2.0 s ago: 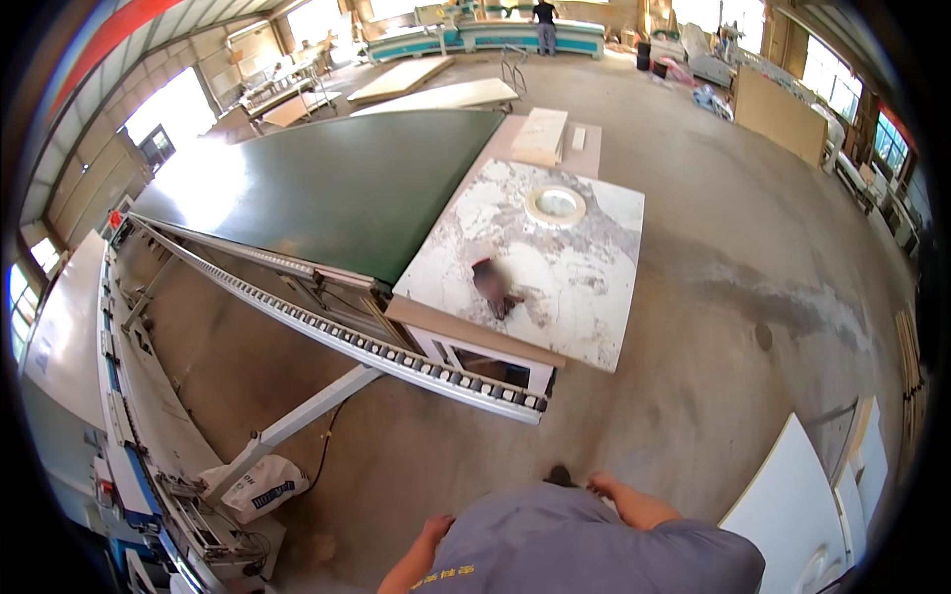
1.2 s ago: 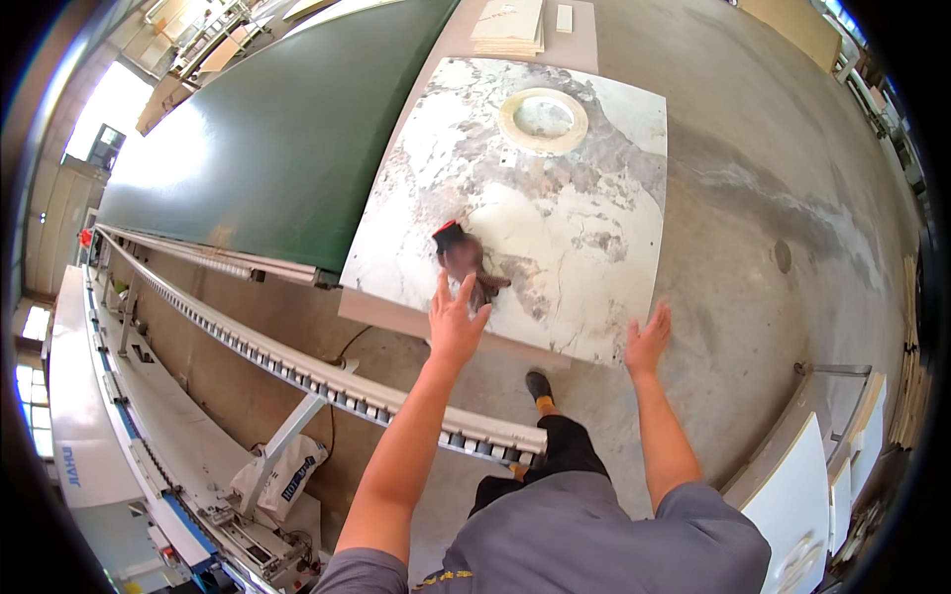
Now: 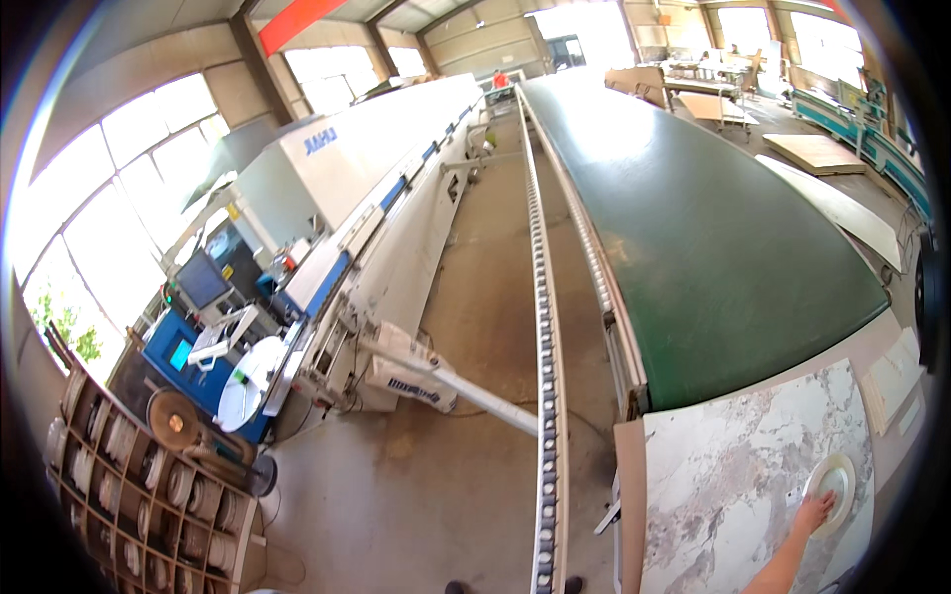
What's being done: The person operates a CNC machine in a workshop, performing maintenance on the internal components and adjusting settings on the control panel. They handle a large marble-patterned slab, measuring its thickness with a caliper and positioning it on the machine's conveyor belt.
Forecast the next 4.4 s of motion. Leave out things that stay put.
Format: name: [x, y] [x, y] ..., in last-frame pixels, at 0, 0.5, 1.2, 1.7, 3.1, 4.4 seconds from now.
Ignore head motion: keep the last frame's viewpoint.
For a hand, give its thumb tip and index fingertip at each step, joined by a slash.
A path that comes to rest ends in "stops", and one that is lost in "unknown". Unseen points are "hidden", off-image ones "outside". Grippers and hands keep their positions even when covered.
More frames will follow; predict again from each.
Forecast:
black work gloves with red cuffs: [469, 583] [425, 578] [368, 578] [305, 580] [213, 460] [236, 406]
roll of white edge banding: [829, 493] [783, 526] [480, 489] [249, 444] [223, 383] [247, 381]
left hand: outside [435, 590]/[432, 568] [366, 578]/[367, 575] [308, 576]/[310, 577] [215, 460]/[218, 460] [229, 418]/[236, 409]
right hand: [809, 499]/[829, 493] [751, 534]/[775, 520] [495, 519]/[523, 492] [270, 432]/[270, 440] [219, 400]/[222, 392] [242, 415]/[252, 410]

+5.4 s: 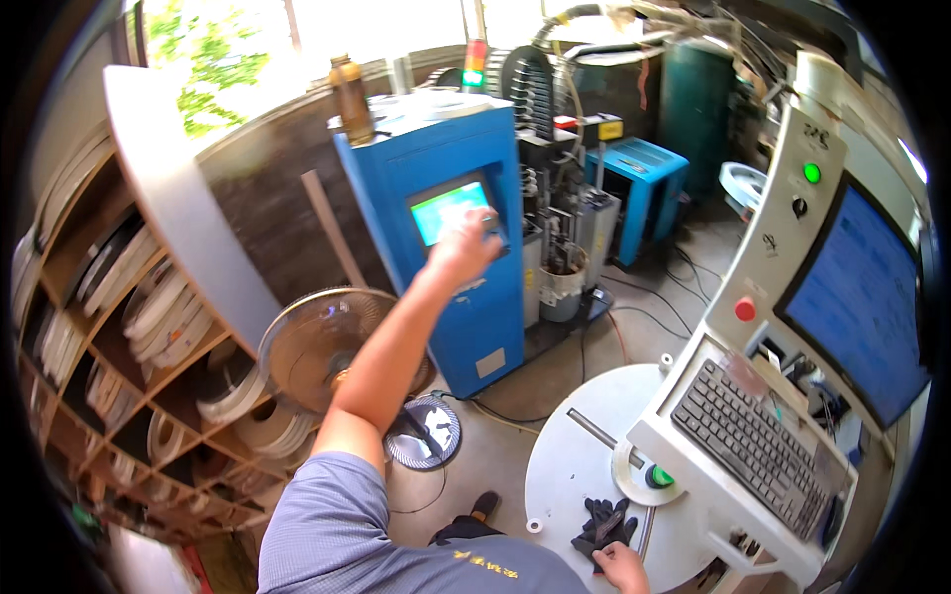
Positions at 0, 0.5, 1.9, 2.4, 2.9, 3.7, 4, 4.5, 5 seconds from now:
flat metal scraper blade: hidden hidden outside outside outside [632, 459] [628, 454] [638, 473] [635, 456]
left hand: [496, 240]/[489, 212] [568, 379]/[581, 365] outside [638, 517]/[660, 497] [602, 470]/[627, 452] [613, 486]/[613, 451] stops
right hand: [595, 551]/[606, 548] [562, 576]/[573, 582] outside outside outside/[649, 589] [625, 460]/[631, 461] [621, 454]/[629, 453] [626, 483]/[633, 481] [629, 454]/[636, 453]

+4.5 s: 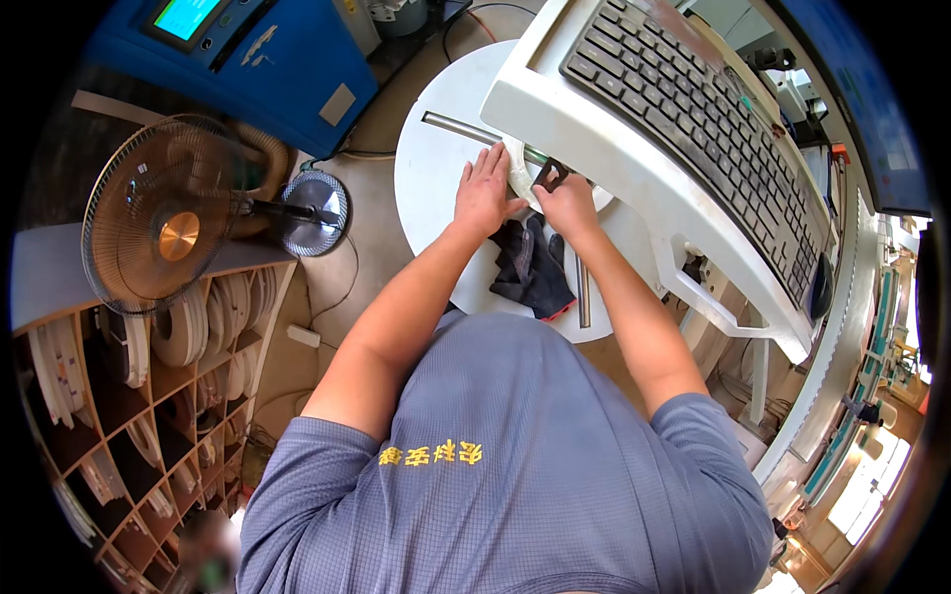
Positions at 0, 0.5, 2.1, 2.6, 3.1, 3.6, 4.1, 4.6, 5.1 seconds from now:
flat metal scraper blade: [550, 175] [539, 153] [557, 212] [611, 251] [657, 287] [693, 320] [694, 276] hidden hidden
scrap of clear tape: [520, 175] [520, 175] [421, 110] [494, 253] [502, 240] [502, 249] [501, 260] [500, 273] [510, 262]
right hand: [536, 190]/[546, 187] [529, 152]/[539, 149] [561, 221]/[568, 199] [568, 145]/[585, 133] [563, 186]/[576, 183] [677, 317]/[685, 315] [694, 287]/[723, 287] [525, 288]/[521, 275] [523, 295]/[523, 278]

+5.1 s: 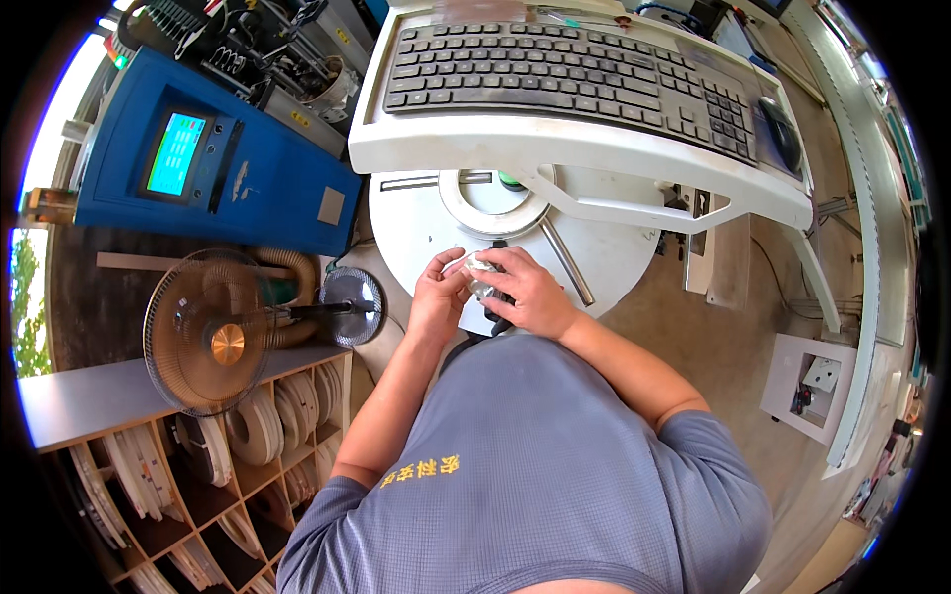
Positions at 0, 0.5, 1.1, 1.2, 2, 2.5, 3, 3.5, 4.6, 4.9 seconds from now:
roll of white edge banding: [495, 196] [495, 196] [491, 195] [492, 196] [471, 155] [492, 149] [490, 85] [481, 36] outside outside
scrap of clear tape: [474, 270] [516, 283] [413, 315] [395, 306] [333, 186] [389, 118] [424, 38] hidden hidden hidden
left hand: [468, 269]/[465, 255] [513, 285]/[510, 287] [407, 314]/[409, 313] [391, 304]/[394, 304] [332, 184]/[332, 187] [385, 119]/[382, 122] [429, 32]/[432, 31] outside outside outside
right hand: [491, 292]/[482, 277] [528, 281]/[526, 284] [520, 239]/[526, 204] [519, 242]/[522, 211] [441, 231]/[468, 205] [455, 190]/[466, 181] [483, 75]/[488, 72] [543, 9]/[555, 6] outside outside

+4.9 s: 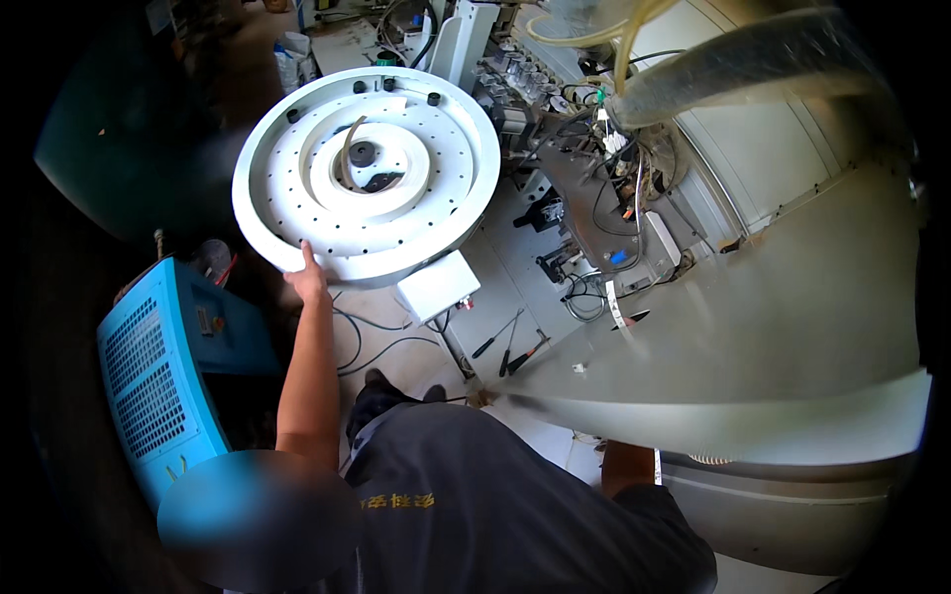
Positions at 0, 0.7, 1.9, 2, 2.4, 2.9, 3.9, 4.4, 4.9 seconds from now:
roll of white edge banding: [615, 304] [610, 309] [610, 298] [608, 294] [622, 268] [615, 275] [601, 198] [600, 206] [591, 187]
left hand: [306, 245]/[288, 272] [304, 194]/[301, 176] [601, 289]/[603, 290] [594, 287]/[596, 288] [623, 264]/[625, 265] [609, 267]/[613, 266] [389, 78]/[391, 75] unknown
right hand: [623, 351]/[631, 344] [620, 348]/[627, 340] [530, 406]/[528, 401] [522, 405]/[519, 400] [512, 378]/[509, 377] [615, 293]/[628, 284] [611, 230]/[615, 227] [609, 237]/[611, 223] [603, 212]/[609, 203]

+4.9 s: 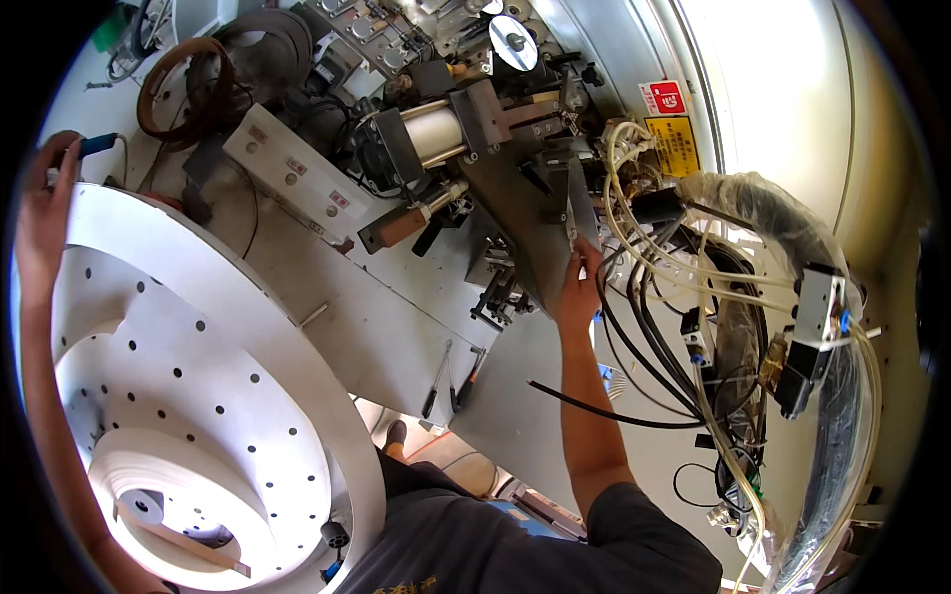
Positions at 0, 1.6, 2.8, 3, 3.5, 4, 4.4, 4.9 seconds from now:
roll of white edge banding: [575, 245] [611, 364] [596, 327] [596, 328] [561, 260] [573, 269] [569, 267] [562, 289]
right hand: [576, 255]/[584, 236] [325, 491]/[294, 469] [530, 171]/[527, 160] [537, 170]/[529, 162] [562, 275]/[560, 266] [582, 285]/[582, 284] [575, 274]/[580, 266] [578, 309]/[581, 304]

